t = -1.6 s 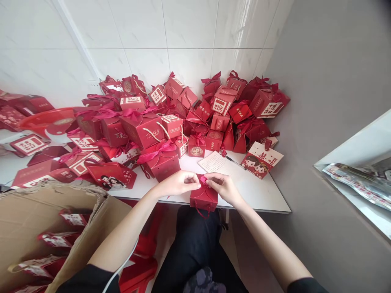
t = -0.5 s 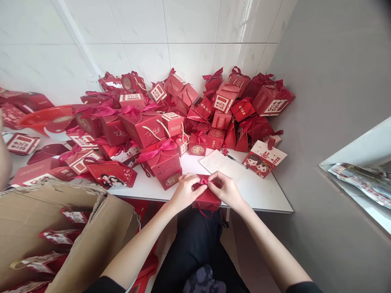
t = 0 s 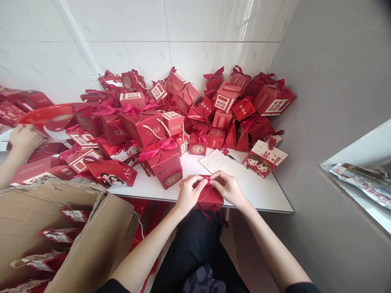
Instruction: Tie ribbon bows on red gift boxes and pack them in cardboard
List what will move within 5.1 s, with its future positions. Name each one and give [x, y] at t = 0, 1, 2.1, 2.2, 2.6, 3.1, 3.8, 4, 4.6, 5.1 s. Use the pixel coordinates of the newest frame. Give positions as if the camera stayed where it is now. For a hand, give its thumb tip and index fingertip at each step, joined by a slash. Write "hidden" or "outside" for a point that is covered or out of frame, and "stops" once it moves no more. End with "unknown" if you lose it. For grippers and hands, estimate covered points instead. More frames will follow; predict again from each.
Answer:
small red gift box with ribbon bow: [208, 198] [208, 197] [205, 194] [205, 193] [206, 193] [207, 191] [194, 184] [194, 183] [192, 191] [198, 191]
left hand: [206, 180]/[207, 184] [204, 178]/[205, 182] [196, 192]/[196, 195] [198, 191]/[196, 196] [194, 188]/[191, 196] [193, 186]/[191, 195] [175, 188]/[173, 182] [198, 198]/[178, 178] [186, 194]/[187, 175] [196, 181]/[198, 178]
right hand: [210, 181]/[210, 181] [215, 186]/[210, 188] [215, 187]/[224, 201] [215, 188]/[223, 201] [221, 186]/[226, 198] [224, 187]/[228, 198] [226, 198]/[219, 204] [213, 189]/[215, 174] [206, 203]/[198, 201] [202, 205]/[194, 204]

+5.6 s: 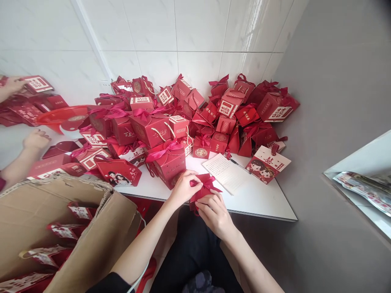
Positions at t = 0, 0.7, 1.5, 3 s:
small red gift box with ribbon bow: [202, 192] [202, 195] [201, 195] [175, 204]
left hand: [201, 183]/[201, 185] [204, 187]/[203, 187] [201, 183]/[201, 181] [51, 278]/[75, 236]
right hand: [201, 207]/[194, 206] [214, 180]/[220, 192] [221, 180]/[223, 188] [192, 202]/[174, 191]

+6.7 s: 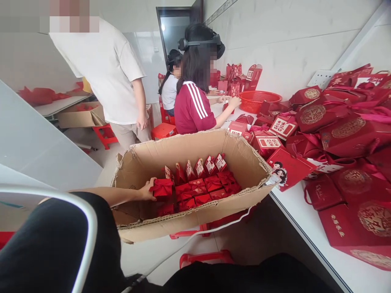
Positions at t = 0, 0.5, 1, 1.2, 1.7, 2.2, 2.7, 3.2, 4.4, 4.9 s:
small red gift box with ribbon bow: [162, 189] [164, 199] hidden hidden hidden hidden hidden hidden hidden hidden
large red gift box with gold rope handles: [348, 130] [348, 130] [348, 130] [348, 130] [348, 130] [348, 130] [348, 130] [348, 130] [348, 130] outside

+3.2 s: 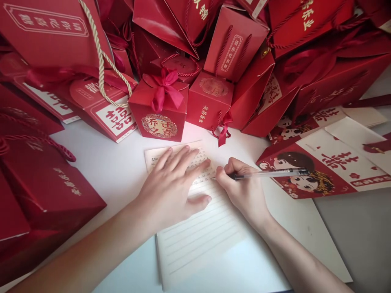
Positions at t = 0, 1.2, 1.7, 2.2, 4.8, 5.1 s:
pen with black grip: [266, 174] [234, 182] [234, 182] [234, 182] [234, 162] [248, 162]
left hand: [208, 195]/[209, 163] outside/[242, 255] unknown
right hand: [220, 168]/[233, 182] [245, 159]/[237, 142] unknown

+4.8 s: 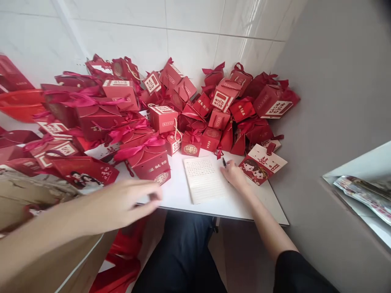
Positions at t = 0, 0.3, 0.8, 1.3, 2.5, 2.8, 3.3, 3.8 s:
large red gift box with ribbon bow: [148, 162] [148, 162] [148, 162] [148, 162] [148, 162] [146, 164] [126, 190] [67, 224]
pen with black grip: [225, 164] [231, 164] [239, 177] [241, 171] [219, 165] [220, 173] stops
left hand: [154, 209]/[153, 208] [205, 162]/[211, 164] [210, 165]/[210, 162] [209, 165]/[209, 162] [200, 191]/[204, 188] [132, 209]/[136, 214] unknown
right hand: [224, 167]/[226, 164] [226, 163]/[223, 161] [218, 161]/[224, 165] [219, 165]/[226, 169] [211, 160]/[212, 152] [132, 177]/[155, 144] [125, 165]/[102, 180] [71, 185]/outside

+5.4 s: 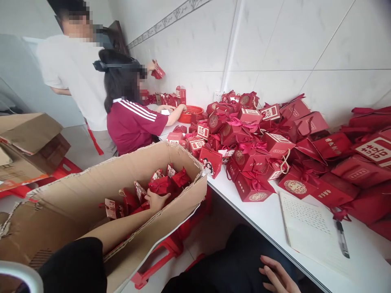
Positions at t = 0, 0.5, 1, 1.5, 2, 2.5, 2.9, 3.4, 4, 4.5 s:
pen with black grip: [341, 236] [341, 236] [341, 236] [363, 238] [338, 225] [336, 227] [327, 226] [329, 226] [352, 231] [340, 215]

